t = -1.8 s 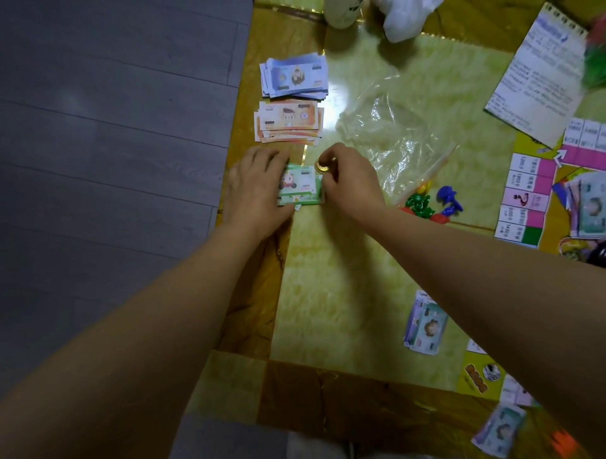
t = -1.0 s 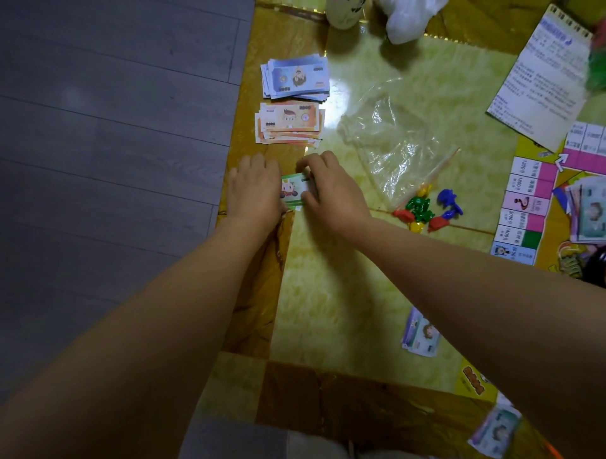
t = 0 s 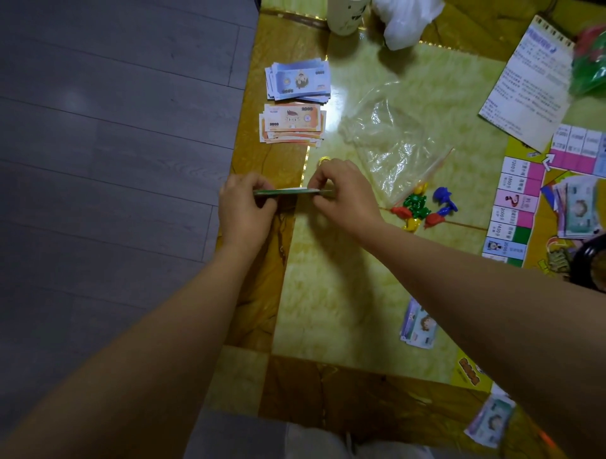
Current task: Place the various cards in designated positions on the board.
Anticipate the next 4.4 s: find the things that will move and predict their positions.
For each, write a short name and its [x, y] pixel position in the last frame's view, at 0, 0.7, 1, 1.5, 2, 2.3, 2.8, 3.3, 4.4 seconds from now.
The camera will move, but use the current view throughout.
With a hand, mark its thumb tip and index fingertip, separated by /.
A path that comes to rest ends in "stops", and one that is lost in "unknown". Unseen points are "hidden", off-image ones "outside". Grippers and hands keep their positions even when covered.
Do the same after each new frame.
stack of green play money: [292, 192] [300, 193] [308, 205] [382, 286] [415, 328] [416, 347] [392, 325] [428, 348] [506, 429]
green play banknote: hidden hidden hidden hidden hidden [448, 340] [429, 317] stops
left hand: [272, 197]/[274, 190] [284, 201]/[283, 191] [302, 214]/[298, 208] [391, 291]/[400, 293] [432, 337]/[425, 327] [417, 346]/[432, 350] [395, 324]/[408, 325] [434, 347]/[437, 345] [507, 427]/[514, 433]
right hand: [317, 196]/[312, 190] [317, 191]/[311, 185] [319, 202]/[317, 199] [402, 263]/[407, 253] [437, 350]/[438, 340] [446, 352]/[460, 355] [429, 324]/[442, 321] [449, 346]/[447, 342] [529, 428]/[527, 431]

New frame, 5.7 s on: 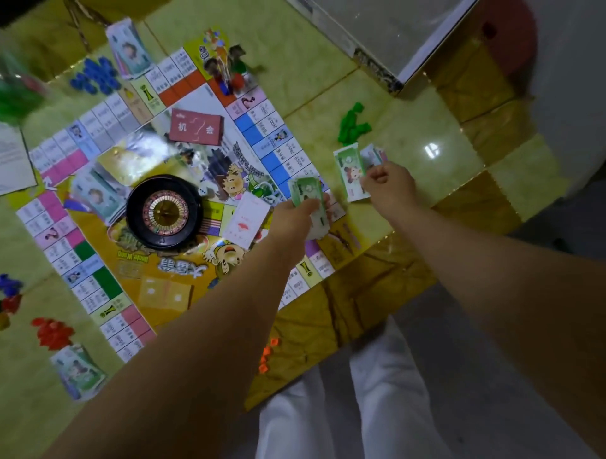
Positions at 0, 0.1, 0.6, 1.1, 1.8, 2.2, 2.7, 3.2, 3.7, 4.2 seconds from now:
stack of green play money: [309, 205] [320, 195] [328, 159] [210, 126] [92, 101] [92, 97] [86, 118] [67, 179] [95, 190] [92, 195]
green play banknote: [351, 173] [363, 170] [380, 181] [380, 181] [380, 181] [380, 181] [380, 181] [380, 181] hidden hidden
green play banknote: hidden hidden [335, 146] [233, 103] [112, 46] [132, 50] [124, 48] stops
left hand: [316, 204]/[323, 207] [326, 194]/[329, 197] [346, 148]/[344, 153] [220, 122]/[224, 123] [96, 94]/[106, 84] [97, 88]/[108, 80] [98, 119]/[97, 116] [70, 186]/[80, 184] [93, 209]/[92, 189] [82, 228]/[85, 214]
right hand: [363, 178]/[365, 177] [377, 173]/[377, 173] [347, 154]/[353, 149] [246, 108]/[250, 111] [124, 56]/[124, 45] [138, 49]/[151, 48] [78, 101]/[75, 107] [69, 173]/[80, 166] [99, 185]/[100, 174] [100, 188]/[96, 190]

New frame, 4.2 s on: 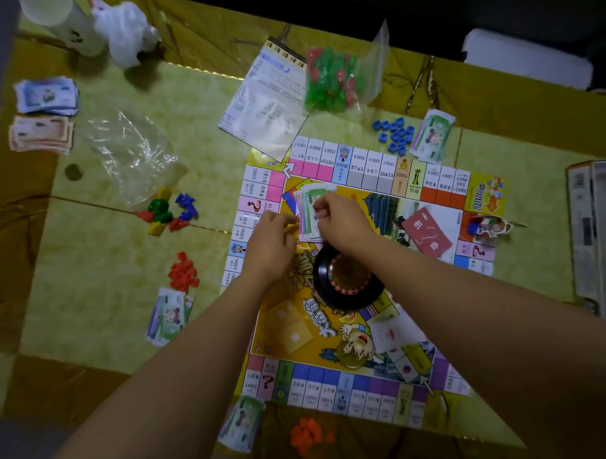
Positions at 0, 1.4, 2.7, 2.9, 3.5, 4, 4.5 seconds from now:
stack of orange play money: [42, 133] [42, 133] [42, 135] [38, 137] [17, 196] [31, 204] [49, 233]
left hand: [287, 231]/[293, 217] [69, 283]/[86, 268] [36, 135]/[31, 135] [27, 137]/[23, 133] [4, 207]/[2, 182] [5, 204]/[5, 198] [46, 234]/[67, 220]
right hand: [327, 215]/[317, 208] [112, 273]/[124, 262] [52, 144]/[54, 141] [50, 142]/[50, 123] [37, 200]/[27, 191] [48, 205]/[50, 204] [48, 245]/[47, 248]

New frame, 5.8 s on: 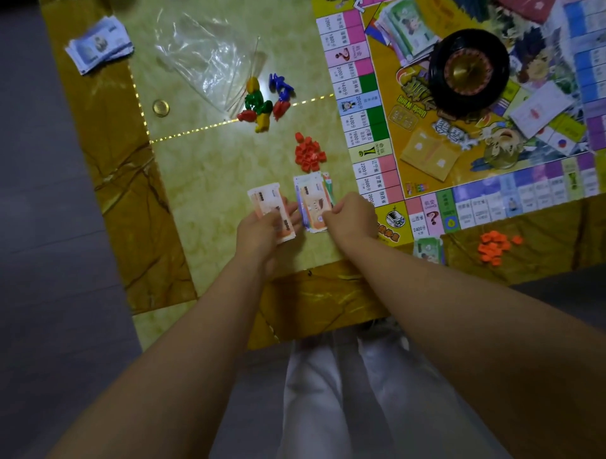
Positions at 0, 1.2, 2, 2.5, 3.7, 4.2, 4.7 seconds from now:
stack of orange play money: [272, 213] [399, 252] [577, 181] outside outside outside outside
orange play banknote: hidden hidden [557, 181] outside outside stops
left hand: [279, 216]/[289, 207] [394, 256]/[408, 252] [564, 204]/[581, 203] outside outside outside outside
right hand: [325, 210]/[333, 210] [433, 259]/[438, 265] [573, 193]/[565, 192] outside outside outside outside

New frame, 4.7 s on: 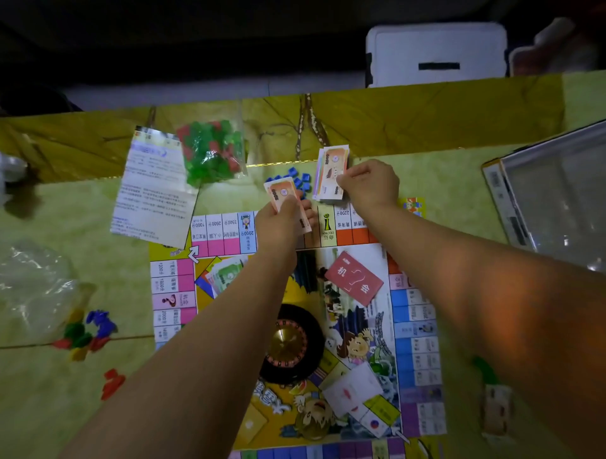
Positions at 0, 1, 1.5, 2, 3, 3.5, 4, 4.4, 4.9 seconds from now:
stack of orange play money: [288, 204] [333, 264] [296, 347] [237, 362] [225, 282] [234, 293] stops
left hand: [295, 202]/[304, 200] [320, 285]/[331, 283] [293, 375]/[306, 350] [234, 381]/[235, 379] [191, 331]/[192, 335] [77, 425]/[77, 401] [32, 428]/[50, 413] outside outside
right hand: [339, 177]/[346, 177] [329, 240]/[332, 249] [313, 354]/[312, 349] [251, 360]/[252, 360] [227, 302]/[223, 293] [184, 385]/[190, 359] [50, 409]/[43, 399] [9, 379]/[13, 383] outside

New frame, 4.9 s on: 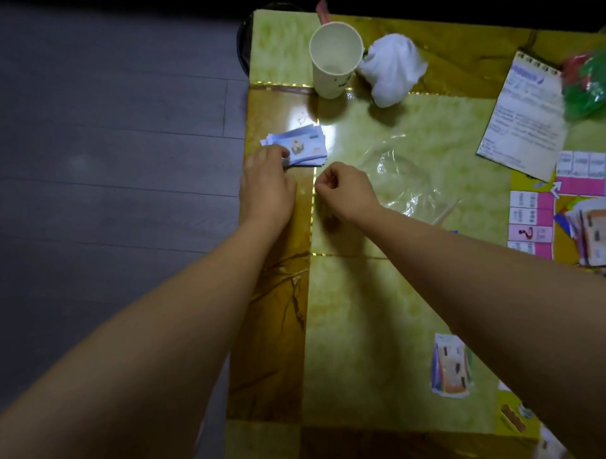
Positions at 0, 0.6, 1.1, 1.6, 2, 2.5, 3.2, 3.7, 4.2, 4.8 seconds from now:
stack of blue play money: [295, 147] [302, 150] [308, 210] [367, 301] [413, 355] [414, 364] [545, 433] [549, 450] outside outside
blue play banknote: hidden hidden hidden hidden [438, 348] [446, 361] [451, 363] stops
left hand: [284, 172]/[284, 152] [293, 156]/[278, 142] [314, 215]/[326, 210] [367, 298]/[378, 300] [414, 355]/[424, 359] [415, 357]/[424, 364] [532, 421]/[546, 446] [548, 449]/[552, 450] outside outside
right hand: [322, 185]/[318, 184] [325, 174]/[323, 179] [309, 203]/[315, 206] [374, 297]/[394, 300] [443, 353]/[440, 343] [450, 358]/[470, 359] [559, 438]/[564, 444] [548, 455]/outside outside outside

